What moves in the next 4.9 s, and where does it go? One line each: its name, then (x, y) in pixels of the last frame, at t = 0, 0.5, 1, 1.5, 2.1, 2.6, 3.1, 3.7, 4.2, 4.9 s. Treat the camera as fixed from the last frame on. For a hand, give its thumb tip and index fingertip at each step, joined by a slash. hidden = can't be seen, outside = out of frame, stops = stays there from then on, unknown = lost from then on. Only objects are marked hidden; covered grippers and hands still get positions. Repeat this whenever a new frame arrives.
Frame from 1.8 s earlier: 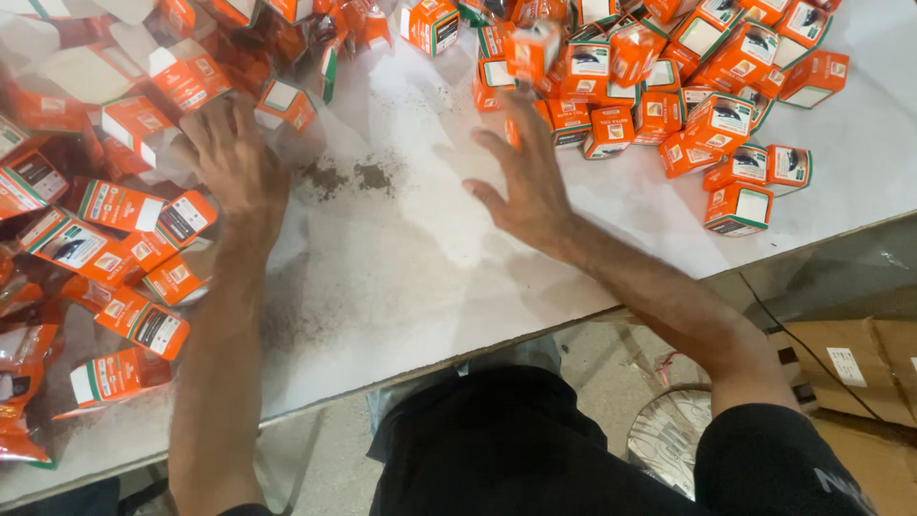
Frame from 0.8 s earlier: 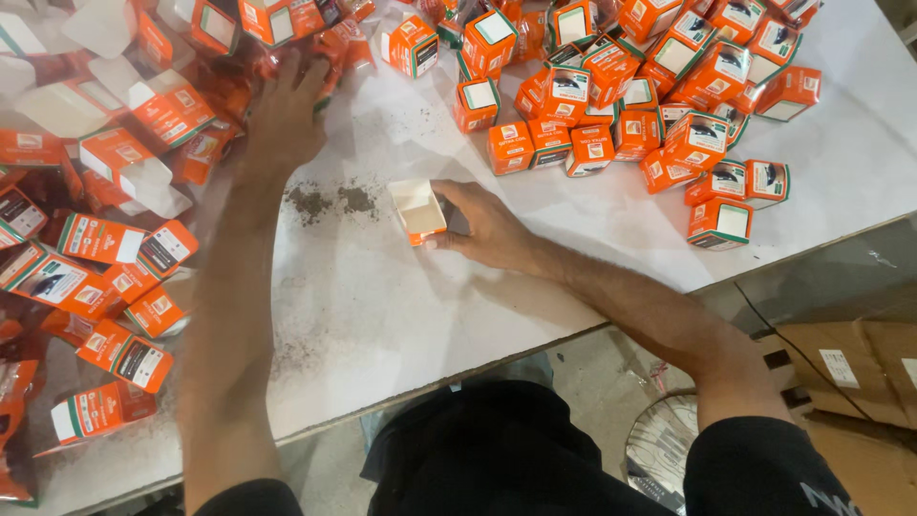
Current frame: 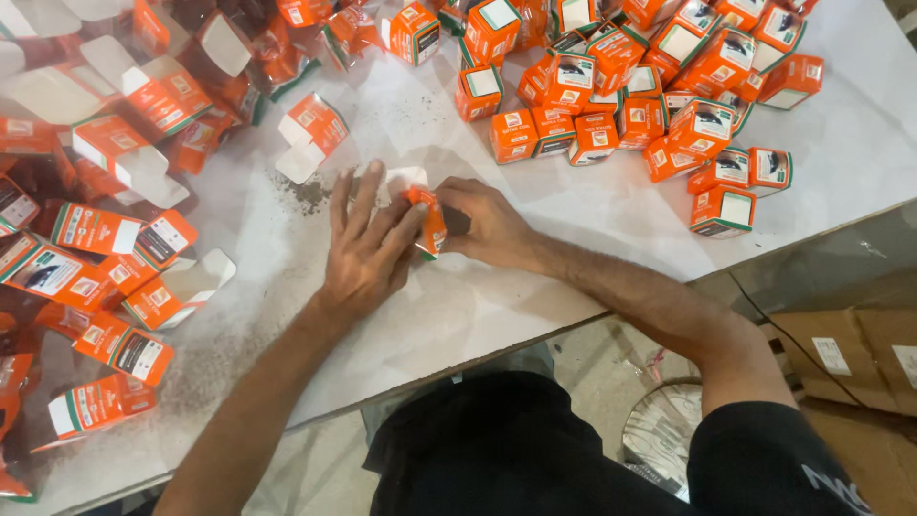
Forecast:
small orange carton: (415, 208) (418, 208) (410, 214) (416, 225) (422, 223) (425, 222) (490, 119) hidden hidden hidden
small orange carton: (312, 132) (312, 132) (312, 132) (312, 132) (312, 132) (312, 132) (312, 132) (436, 181) (426, 214) (423, 217)
orange plastic packet: (427, 221) (421, 216) (407, 215) hidden hidden hidden hidden hidden hidden hidden
orange plastic packet: hidden hidden hidden hidden hidden hidden hidden (346, 14) (389, 220) (421, 218)
left hand: (418, 239)/(421, 208) (422, 217)/(416, 205) (411, 231)/(412, 204) (402, 222)/(403, 201) (417, 248)/(421, 230) (429, 255)/(417, 227) (352, 185)/(328, 142) (372, 48)/outside (405, 237)/(376, 225) (415, 220)/(416, 205)
right hand: (434, 250)/(422, 202) (434, 255)/(426, 192) (432, 251)/(419, 207) (430, 249)/(434, 206) (434, 247)/(431, 186) (438, 245)/(424, 191) (484, 146)/(491, 120) (440, 211)/(440, 156) (432, 251)/(434, 195) (432, 251)/(432, 193)

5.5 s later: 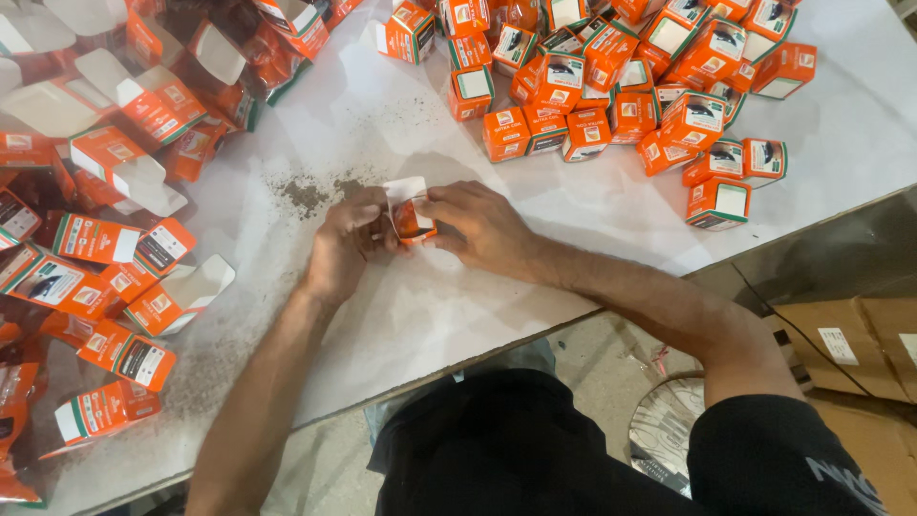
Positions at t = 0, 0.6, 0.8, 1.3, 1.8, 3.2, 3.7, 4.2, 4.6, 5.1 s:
small orange carton: (407, 32) (407, 32) (407, 32) (407, 32) (410, 28) (423, 204) (418, 200) (416, 204) (424, 207) (423, 208)
left hand: (375, 212)/(400, 208) (423, 246)/(415, 212) (418, 232)/(412, 218) (415, 250)/(410, 247) (431, 44)/outside (424, 225)/(426, 195) (411, 205)/(388, 169) (392, 204)/(414, 191) (415, 210)/(417, 188) (425, 234)/(424, 216)
right hand: (434, 244)/(420, 205) (434, 239)/(436, 196) (433, 243)/(426, 206) (444, 245)/(432, 234) (439, 196)/(444, 144) (434, 241)/(428, 192) (434, 240)/(430, 187) (435, 237)/(423, 197) (431, 232)/(443, 190) (436, 237)/(433, 212)

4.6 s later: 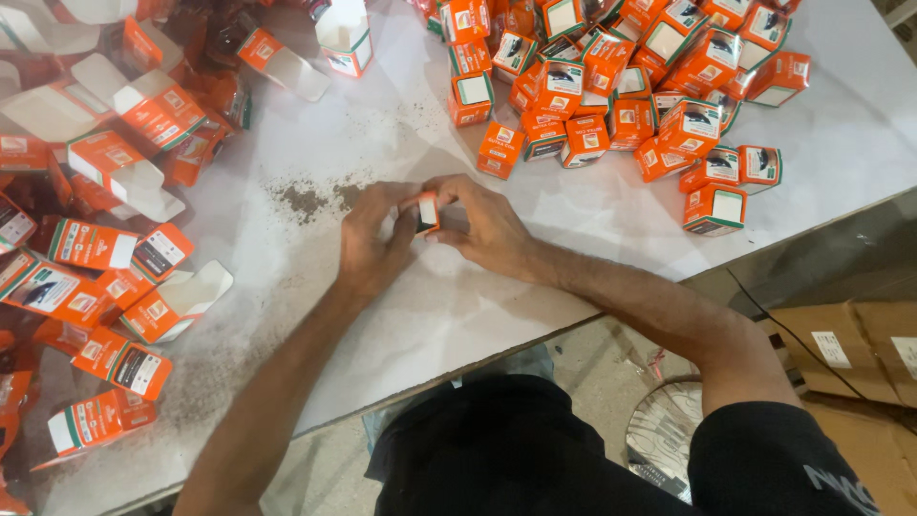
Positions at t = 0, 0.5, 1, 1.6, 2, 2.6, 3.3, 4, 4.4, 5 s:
small orange carton: (423, 212) (422, 214) (550, 28) hidden hidden hidden hidden hidden hidden hidden
small orange carton: (344, 40) (344, 40) (344, 40) (420, 201) (423, 204) (421, 207) (423, 199) (416, 206) (418, 209) (426, 222)
orange plastic packet: hidden hidden hidden hidden (323, 187) (426, 224) (429, 211) (419, 212) (424, 214) hidden
left hand: (412, 215)/(415, 193) (423, 239)/(422, 221) (360, 102)/(336, 48) (226, 177)/(191, 140) (321, 192)/(304, 171) (423, 245)/(419, 200) (430, 209)/(418, 197) (409, 211)/(402, 185) (413, 201)/(407, 190) (410, 214)/(417, 194)
right hand: (429, 238)/(441, 196) (434, 242)/(431, 217) (484, 135)/(514, 90) (425, 236)/(430, 168) (431, 237)/(428, 177) (442, 245)/(432, 200) (432, 247)/(435, 192) (435, 249)/(434, 191) (440, 249)/(432, 189) (439, 248)/(447, 221)

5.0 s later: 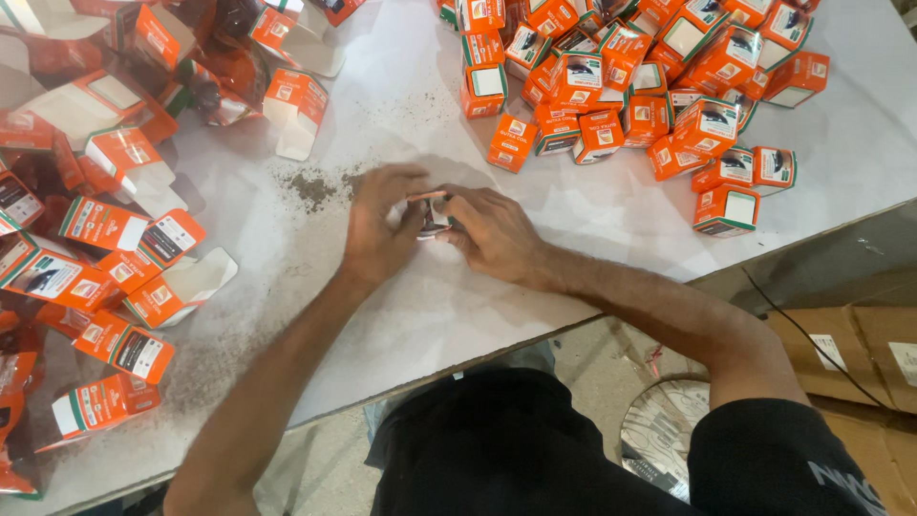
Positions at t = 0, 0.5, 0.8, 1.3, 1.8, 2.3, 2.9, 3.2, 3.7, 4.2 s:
small orange carton: (295, 107) (295, 107) (295, 107) (295, 107) (320, 95) (427, 191) (443, 214) (435, 216) (419, 202) (423, 212)
orange plastic packet: hidden hidden hidden hidden hidden (231, 86) (428, 219) (435, 220) (421, 205) hidden
left hand: (415, 205)/(424, 185) (428, 232)/(430, 214) (429, 231)/(423, 221) (421, 241)/(437, 212) (332, 110)/(314, 70) (266, 135)/(231, 91) (421, 239)/(420, 219) (421, 222)/(416, 212) (412, 194)/(411, 183) (417, 202)/(420, 203)
right hand: (444, 240)/(452, 214) (444, 238)/(447, 200) (443, 238)/(441, 218) (446, 237)/(449, 228) (444, 199)/(466, 130) (435, 225)/(437, 170) (441, 240)/(438, 193) (437, 245)/(435, 194) (438, 238)/(427, 181) (442, 240)/(426, 204)

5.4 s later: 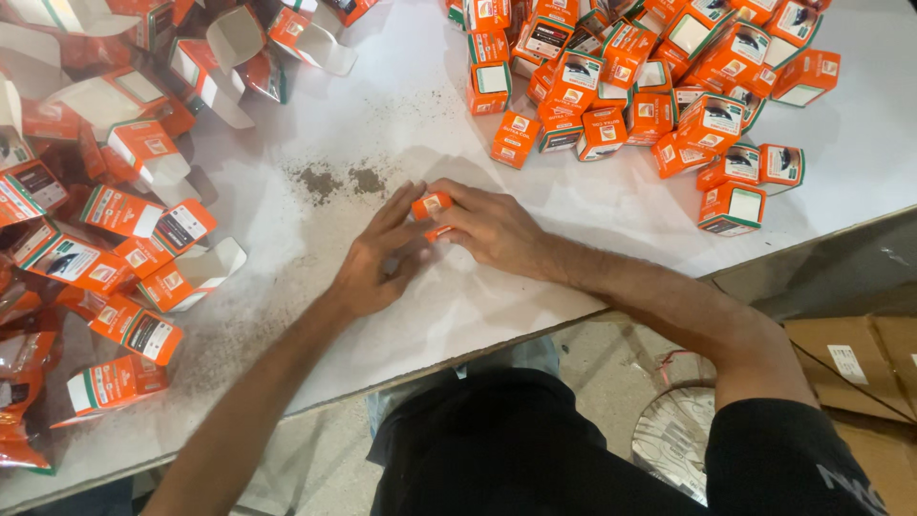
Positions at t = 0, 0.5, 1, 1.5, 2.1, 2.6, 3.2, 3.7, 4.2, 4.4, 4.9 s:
small orange carton: (434, 214) (531, 53) hidden hidden hidden hidden hidden hidden hidden hidden hidden
small orange carton: hidden hidden hidden (238, 128) (238, 128) (238, 128) (238, 128) (238, 128) (340, 143) (441, 168) (431, 196)
orange plastic packet: hidden hidden (269, 86) (351, 177) (431, 207) (420, 206) hidden hidden hidden hidden hidden
orange plastic packet: hidden hidden hidden hidden hidden hidden outside outside outside outside (385, 45)
left hand: (420, 256)/(437, 221) (189, 83)/(185, 49) (269, 106)/(274, 56) (364, 199)/(349, 172) (432, 212)/(432, 199) (427, 219)/(426, 197) (424, 236)/(430, 207) (434, 245)/(431, 222) (322, 153)/(323, 138) (407, 122)/(411, 93) (416, 66)/(402, 29)
right hand: (447, 238)/(437, 216) (485, 145)/(510, 86) (432, 232)/(436, 175) (439, 249)/(435, 193) (442, 241)/(437, 183) (444, 236)/(430, 194) (444, 236)/(451, 190) (447, 237)/(436, 184) (433, 224)/(449, 140) (441, 205)/(447, 146) (441, 229)/(440, 172)

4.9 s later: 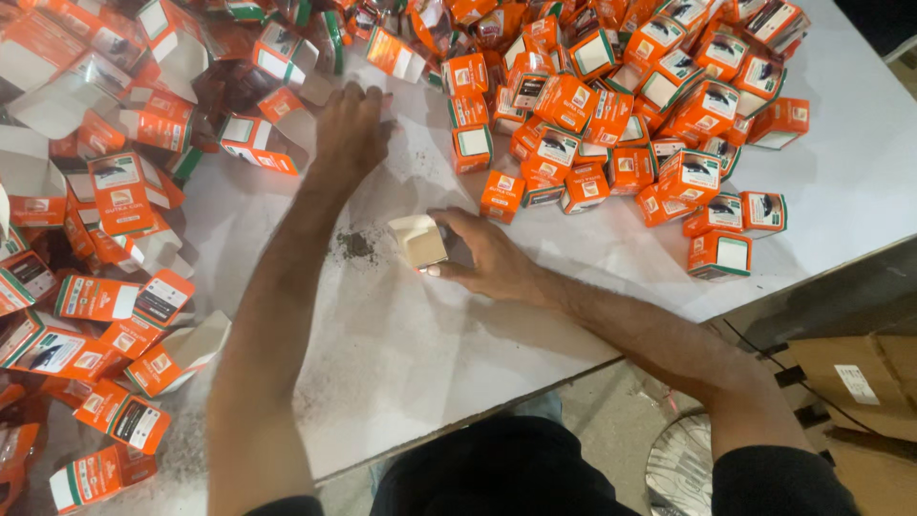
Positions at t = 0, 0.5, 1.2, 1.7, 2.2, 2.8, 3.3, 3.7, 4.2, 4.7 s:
small orange carton: (421, 244) (427, 249) (415, 248) (419, 251) (424, 259) (425, 265) (538, 250) (630, 237) stops
small orange carton: (259, 143) (259, 143) (259, 143) (259, 143) (259, 143) (259, 143) (259, 143) (259, 143) (259, 143) (426, 232)
orange plastic packet: (370, 100) (434, 251) (423, 249) (419, 249) hidden hidden hidden hidden hidden hidden
small orange carton: (719, 255) (719, 255) (719, 255) (719, 255) (719, 255) (719, 255) (721, 234) (722, 220) (771, 205) (771, 205)
small orange carton: (502, 196) (502, 196) (502, 196) (502, 196) (502, 196) (502, 196) (506, 188) (608, 178) (612, 172) (612, 172)
heap of closed orange cartons: (635, 122) (635, 122) (635, 122) (635, 122) (635, 122) (635, 122) (634, 116) (644, 116) (663, 93) (663, 93)
left hand: (401, 116)/(386, 83) (417, 271)/(426, 250) (425, 242)/(397, 213) (398, 243)/(412, 238) (429, 284)/(426, 253) (430, 291)/(427, 267) (528, 226)/(472, 116) (603, 210)/(569, 114) (440, 132)/(416, 84) (387, 203)/(404, 177)
right hand: (433, 273)/(429, 218) (438, 278)/(427, 236) (439, 278)/(439, 216) (441, 280)/(428, 242) (438, 275)/(453, 222) (435, 279)/(418, 237) (587, 244)/(650, 182) (662, 232)/(753, 162) (756, 240)/(866, 208) (414, 268)/(417, 198)

